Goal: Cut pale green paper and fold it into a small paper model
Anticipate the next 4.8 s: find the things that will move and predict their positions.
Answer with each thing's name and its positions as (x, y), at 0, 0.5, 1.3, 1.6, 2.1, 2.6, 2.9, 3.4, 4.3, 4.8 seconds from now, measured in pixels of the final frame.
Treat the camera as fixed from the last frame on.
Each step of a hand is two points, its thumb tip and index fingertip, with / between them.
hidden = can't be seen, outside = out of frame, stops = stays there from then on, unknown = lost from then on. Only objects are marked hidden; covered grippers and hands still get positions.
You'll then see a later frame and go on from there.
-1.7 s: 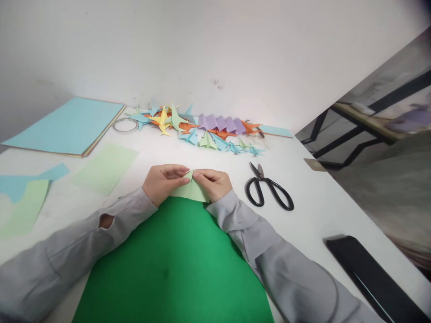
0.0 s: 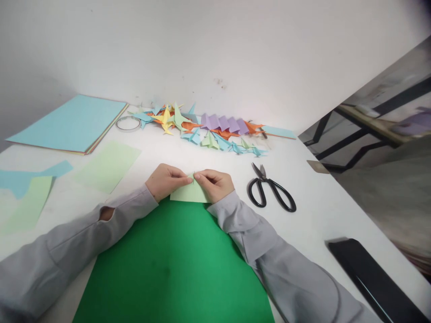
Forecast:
folded pale green paper: (190, 191) (189, 193) (190, 196) (193, 197) (193, 212) (193, 210) (195, 212) (197, 209) (200, 201) (199, 208)
left hand: (194, 181)/(188, 185) (195, 183)/(188, 186) (200, 190)/(185, 191) (199, 190)/(187, 189) (198, 201)/(191, 201) (201, 200)/(193, 201) (201, 201)/(194, 201) (199, 192)/(192, 196) (205, 180)/(175, 189) (206, 188)/(188, 198)
right hand: (194, 175)/(191, 178) (192, 176)/(191, 180) (192, 178)/(190, 181) (197, 174)/(198, 184) (186, 186)/(206, 197) (186, 184)/(203, 197) (186, 184)/(203, 197) (190, 184)/(193, 194) (196, 174)/(202, 190) (193, 182)/(199, 196)

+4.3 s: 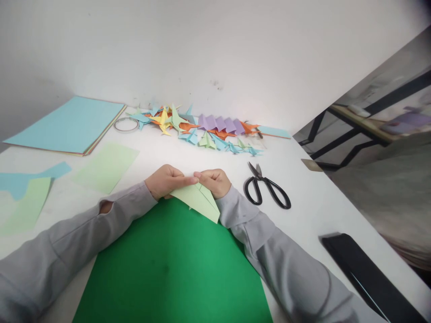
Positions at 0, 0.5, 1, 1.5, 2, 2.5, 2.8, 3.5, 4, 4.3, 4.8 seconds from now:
folded pale green paper: (198, 199) (197, 206) (196, 215) (200, 213) (204, 208) (199, 212) (203, 207) (202, 205) (202, 206) (199, 208) (196, 207)
left hand: (202, 179)/(174, 188) (204, 187)/(186, 197) (199, 201)/(197, 204) (202, 196)/(198, 202) (200, 191)/(193, 199) (197, 194)/(193, 200) (199, 193)/(197, 197) (197, 187)/(189, 197) (199, 192)/(171, 188) (198, 186)/(178, 194) (198, 194)/(186, 200)
right hand: (194, 173)/(199, 189) (190, 182)/(196, 195) (187, 186)/(191, 200) (194, 182)/(193, 196) (198, 177)/(202, 194) (194, 184)/(192, 197) (196, 179)/(194, 192) (194, 181)/(192, 193) (195, 180)/(200, 194) (192, 185)/(195, 196) (193, 179)/(201, 193)

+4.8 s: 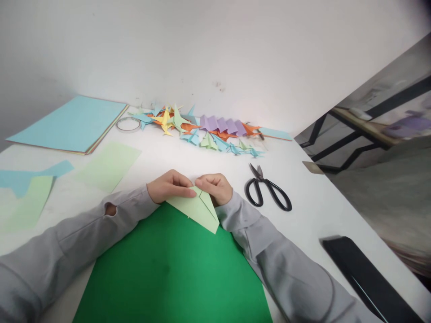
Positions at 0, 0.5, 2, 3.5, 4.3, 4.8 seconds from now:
folded pale green paper: (197, 207) (195, 210) (186, 205) (191, 190) (193, 213) (196, 211)
left hand: (200, 195)/(188, 200) (202, 203)/(198, 205) (203, 193)/(178, 193) (199, 177)/(193, 184) (203, 207)/(196, 206) (203, 207)/(203, 207)
right hand: (195, 180)/(203, 194) (193, 180)/(205, 201) (185, 201)/(204, 204) (198, 178)/(208, 199) (188, 187)/(198, 205) (193, 183)/(203, 205)

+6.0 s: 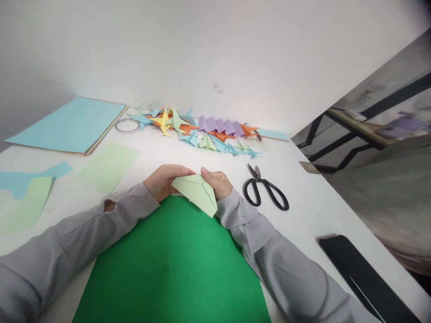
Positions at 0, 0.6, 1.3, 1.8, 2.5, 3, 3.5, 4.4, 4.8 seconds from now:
folded pale green paper: (198, 192) (185, 183) (182, 192) (184, 189) (184, 190) (181, 201) (182, 204) (191, 188) (191, 204)
left hand: (191, 173)/(195, 175) (190, 175)/(191, 162) (193, 180)/(187, 177) (191, 179)/(185, 172) (190, 170)/(184, 176) (195, 182)/(187, 187) (197, 185)/(186, 191) (195, 179)/(189, 182) (197, 195)/(189, 195)
right hand: (201, 167)/(198, 186) (191, 175)/(193, 185) (185, 182)/(189, 192) (196, 171)/(201, 196) (194, 176)/(196, 187) (182, 188)/(199, 199) (179, 192)/(200, 200) (195, 172)/(200, 187) (186, 184)/(195, 195)

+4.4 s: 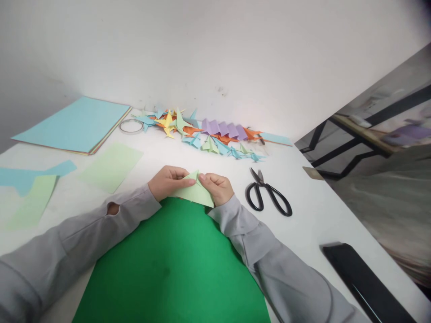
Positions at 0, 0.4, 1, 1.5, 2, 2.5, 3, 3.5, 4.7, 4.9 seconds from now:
folded pale green paper: (194, 190) (194, 207) (198, 196) (201, 191) (193, 202) (190, 191) (190, 194) stops
left hand: (199, 182)/(192, 185) (200, 197)/(191, 198) (201, 181)/(193, 194) (198, 174)/(182, 195) (199, 186)/(196, 183) (192, 181)/(195, 171) (195, 183)/(192, 175) (195, 184)/(195, 174) (197, 187)/(195, 179) (197, 185)/(195, 179)
right hand: (199, 175)/(203, 189) (190, 186)/(197, 198) (201, 175)/(202, 189) (205, 171)/(202, 182) (195, 180)/(201, 196) (195, 185)/(195, 184) (194, 185)/(193, 183) (195, 180)/(195, 183) (195, 183)/(198, 188) (196, 182)/(197, 186)

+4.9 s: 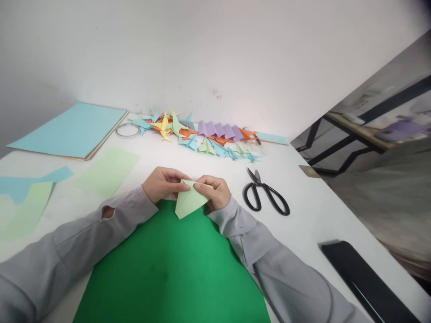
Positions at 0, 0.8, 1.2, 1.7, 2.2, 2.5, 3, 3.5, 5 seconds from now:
left hand: (193, 188)/(192, 181) (194, 187)/(192, 182) (193, 189)/(191, 184) (194, 184)/(188, 183) (192, 181)/(189, 183) (192, 180)/(186, 184) (192, 176)/(189, 183) (194, 183)/(189, 184) (194, 184)/(186, 188)

